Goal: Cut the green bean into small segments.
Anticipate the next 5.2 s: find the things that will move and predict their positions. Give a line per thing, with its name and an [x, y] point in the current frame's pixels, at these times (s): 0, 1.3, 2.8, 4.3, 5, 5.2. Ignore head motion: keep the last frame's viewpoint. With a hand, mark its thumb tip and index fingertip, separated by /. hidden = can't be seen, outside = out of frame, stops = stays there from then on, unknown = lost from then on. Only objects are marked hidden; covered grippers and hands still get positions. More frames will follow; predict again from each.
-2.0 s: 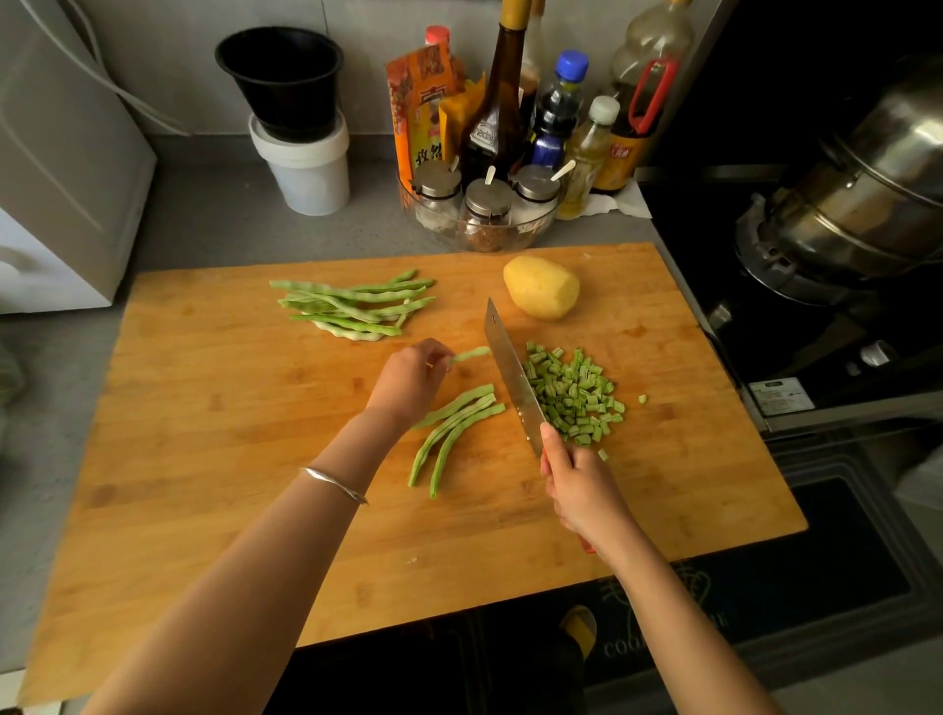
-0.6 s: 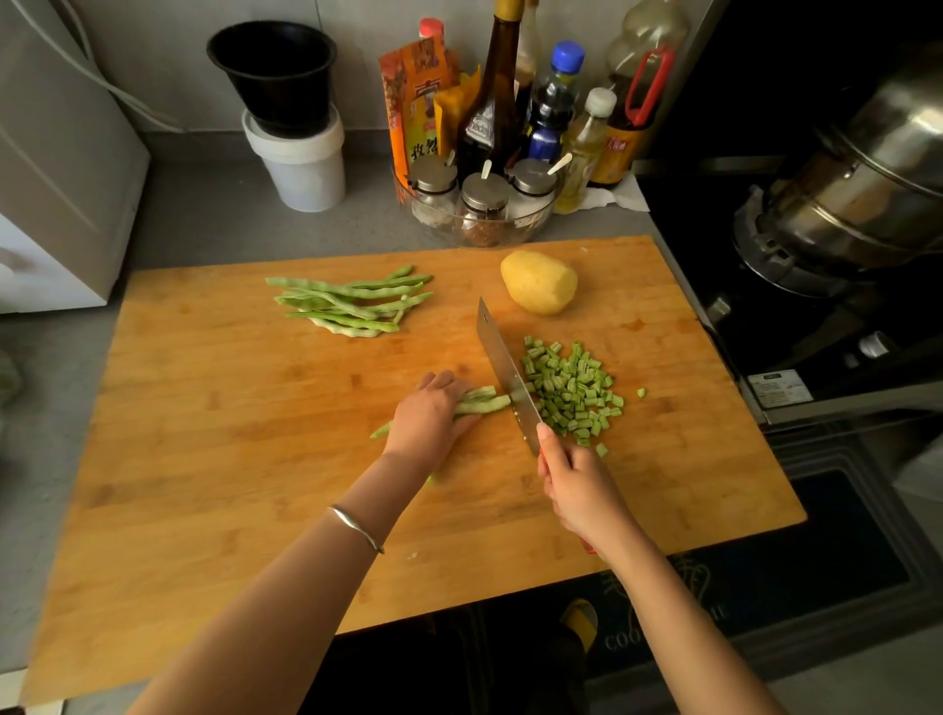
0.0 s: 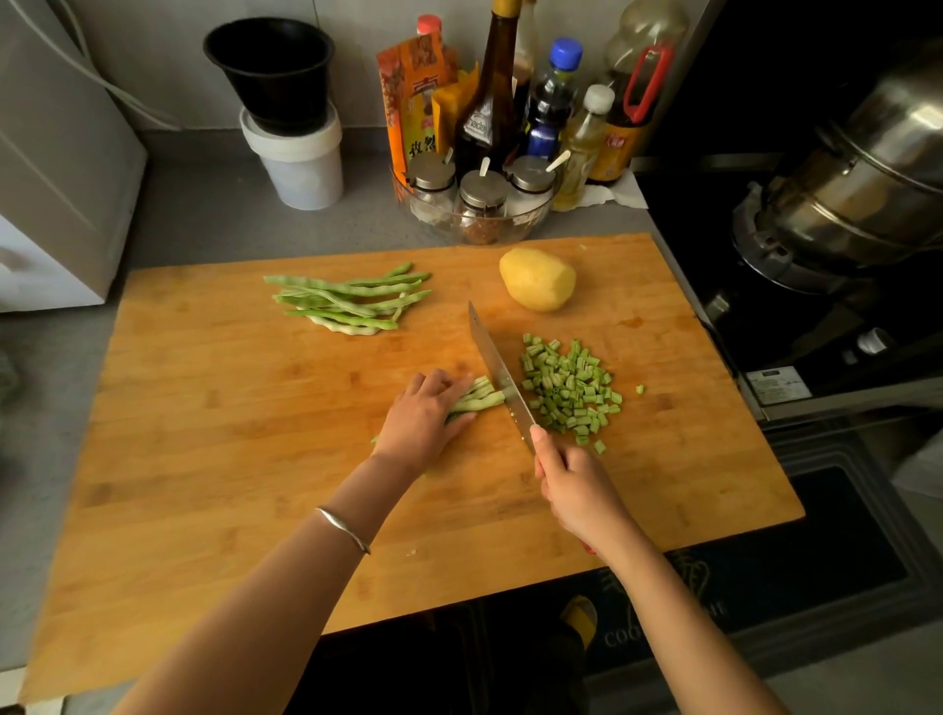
cleaver with red handle: [504, 383] [525, 368] [507, 367] [497, 367] [504, 373] [502, 361]
left hand: [472, 409]/[470, 366] [482, 405]/[479, 391] [478, 406]/[477, 382] [465, 412]/[463, 397] [468, 410]/[465, 398] [469, 412]/[465, 390]

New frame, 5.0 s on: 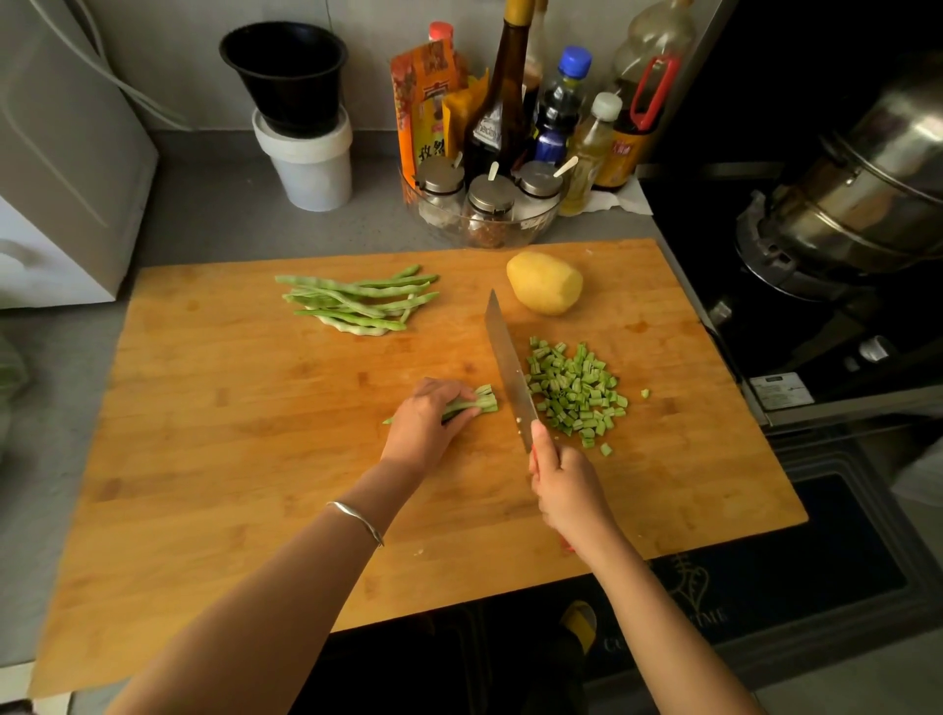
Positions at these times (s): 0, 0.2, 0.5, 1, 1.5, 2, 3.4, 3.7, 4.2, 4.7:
cleaver with red handle: [513, 374] [511, 363] [493, 369] [491, 372] [487, 379] [505, 365] [594, 349] [596, 355] [595, 407] [595, 425]
small bunch of green beans: [469, 402] [469, 405] [465, 406] [464, 404] [463, 410] [457, 416] [500, 416] stops
left hand: [476, 411]/[472, 399] [476, 412]/[472, 391] [467, 415]/[465, 396] [468, 415]/[465, 398] [468, 417]/[463, 406] [463, 414]/[463, 396] [564, 450]/[544, 415] [565, 454]/[560, 436] [587, 442]/[597, 378] [620, 412]/[607, 362]
right hand: [535, 418]/[533, 476] [536, 410]/[537, 469] [520, 419]/[521, 477] [518, 423]/[521, 480] [507, 424]/[515, 486] [531, 412]/[533, 470] [628, 404]/[625, 458] [629, 409]/[629, 462] [613, 449]/[643, 456] [604, 458]/[635, 460]

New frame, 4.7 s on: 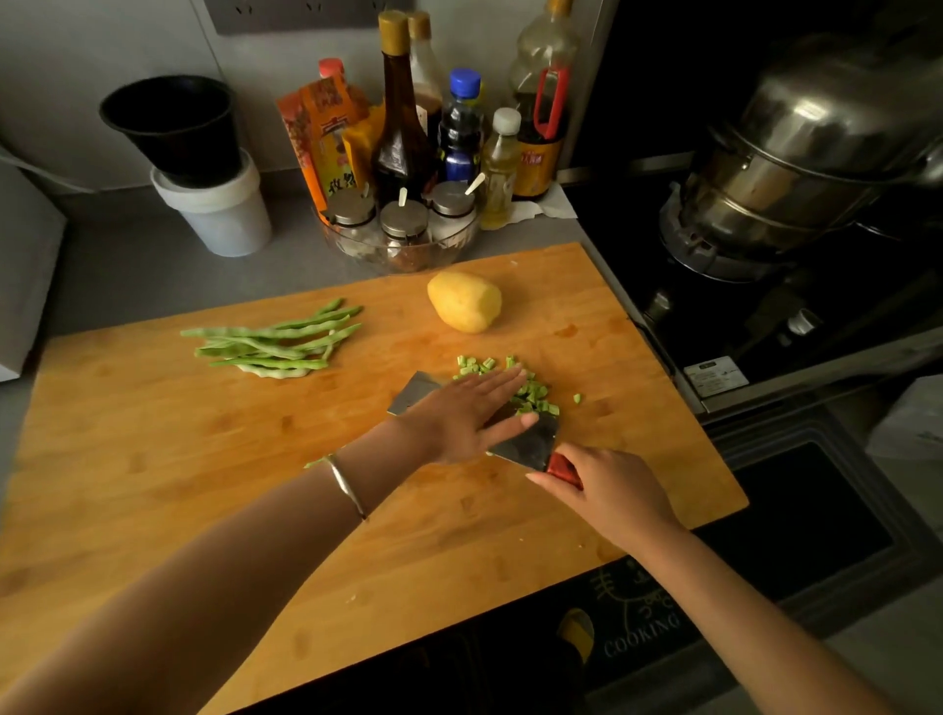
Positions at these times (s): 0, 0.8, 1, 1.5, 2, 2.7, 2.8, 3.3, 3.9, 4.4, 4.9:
cleaver with red handle: [519, 439] [475, 402] [445, 395] [413, 417] [420, 417] [413, 416] [417, 407] [405, 414] [395, 409] [396, 405] [406, 410]
small bunch of green beans: [335, 465] [335, 465] [344, 450] [336, 439] [344, 436] [336, 445] [337, 446] [327, 449] [327, 455] [327, 460] [330, 462]
left hand: [535, 425]/[527, 373] [384, 399]/[371, 376] [404, 460]/[392, 419] [397, 441]/[393, 427] [407, 441]/[406, 422] [403, 441]/[396, 429] stops
right hand: [527, 473]/[564, 470] [517, 460]/[542, 496] [483, 456]/[503, 498] [444, 463]/[456, 514] [450, 462]/[463, 512] [446, 462]/[459, 514] [452, 457]/[461, 511] [440, 463]/[453, 519] [423, 450]/[437, 505] [428, 444]/[438, 497] [438, 451]/[452, 505]

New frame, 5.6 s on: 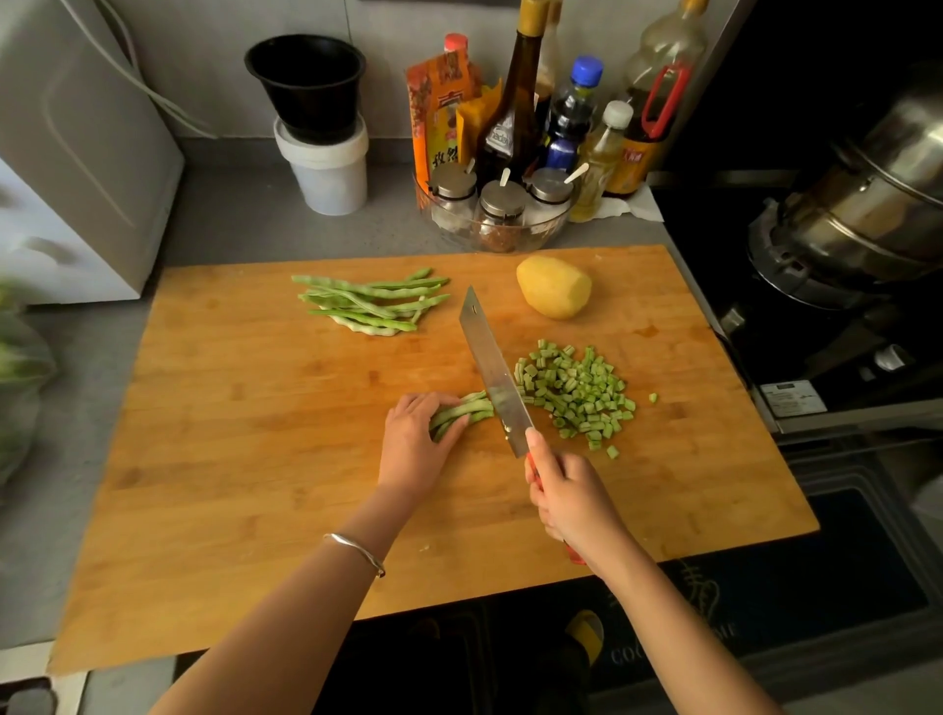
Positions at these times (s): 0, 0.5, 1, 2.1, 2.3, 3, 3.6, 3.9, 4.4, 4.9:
cleaver with red handle: [497, 376] [481, 382] [473, 376] [497, 372] [490, 377] [481, 368] [476, 366] [477, 375] [466, 372] [506, 377]
right hand: [525, 428]/[531, 482] [509, 436]/[518, 492] [495, 418]/[502, 472] [522, 425]/[529, 480] [517, 429]/[525, 484] [504, 408]/[507, 462] [505, 420]/[514, 474] [505, 425]/[515, 480] [489, 418]/[495, 470] [533, 415]/[538, 468]

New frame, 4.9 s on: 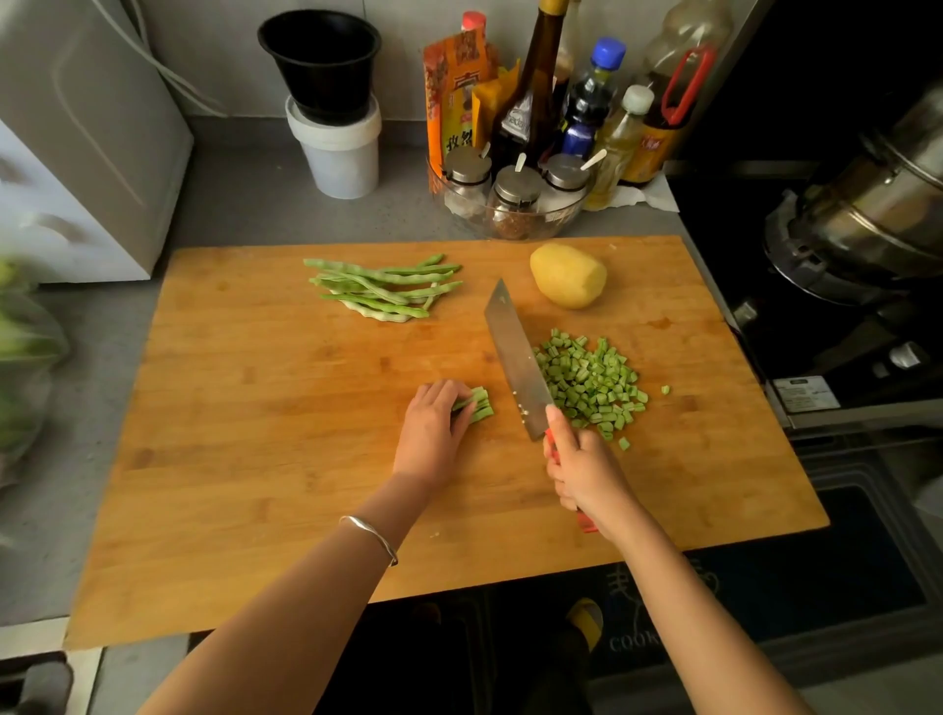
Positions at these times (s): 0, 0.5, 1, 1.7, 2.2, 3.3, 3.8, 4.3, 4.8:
cleaver with red handle: [520, 366] [509, 356] [489, 374] [494, 377] [525, 375] [513, 377] [517, 375] [518, 373] [508, 380]
left hand: [471, 404]/[467, 399] [482, 404]/[472, 387] [472, 430]/[460, 420] [482, 422]/[474, 388] [494, 417]/[488, 383] [494, 425]/[488, 396] stops
right hand: [547, 404]/[551, 458] [535, 411]/[540, 466] [516, 418]/[522, 473] [521, 421]/[528, 475] [550, 419]/[554, 473] [538, 423]/[544, 475] [544, 425]/[547, 479] [542, 424]/[546, 479] [534, 433]/[539, 487]

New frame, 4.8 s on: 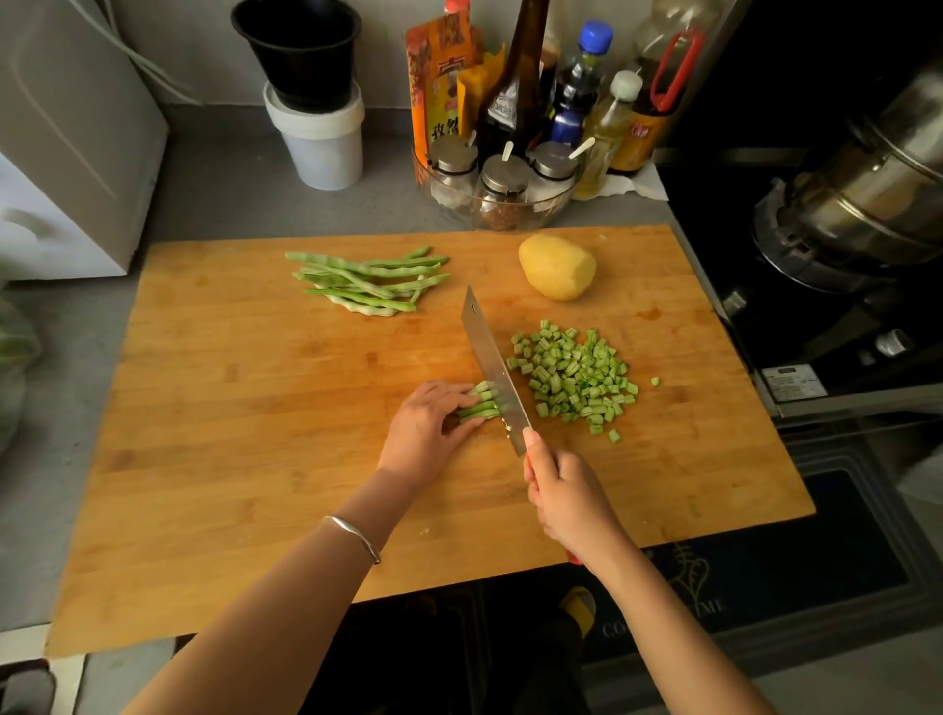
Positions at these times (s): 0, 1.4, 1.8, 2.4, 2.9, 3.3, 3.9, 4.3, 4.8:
cleaver with red handle: [497, 374] [489, 383] [488, 381] [474, 377] [469, 384] [466, 383] [475, 384] [532, 335] [593, 315]
left hand: [481, 421]/[475, 397] [473, 426]/[465, 407] [472, 426]/[464, 407] [459, 423]/[447, 405] [467, 431]/[460, 404] [461, 425]/[459, 413] [460, 427]/[457, 412] [479, 413]/[476, 392] [560, 392]/[564, 340]
right hand: [523, 427]/[529, 482] [518, 433]/[527, 492] [516, 424]/[523, 485] [504, 424]/[511, 482] [497, 432]/[502, 493] [494, 426]/[497, 488] [504, 426]/[511, 489] [565, 384]/[565, 436] [630, 352]/[607, 406]

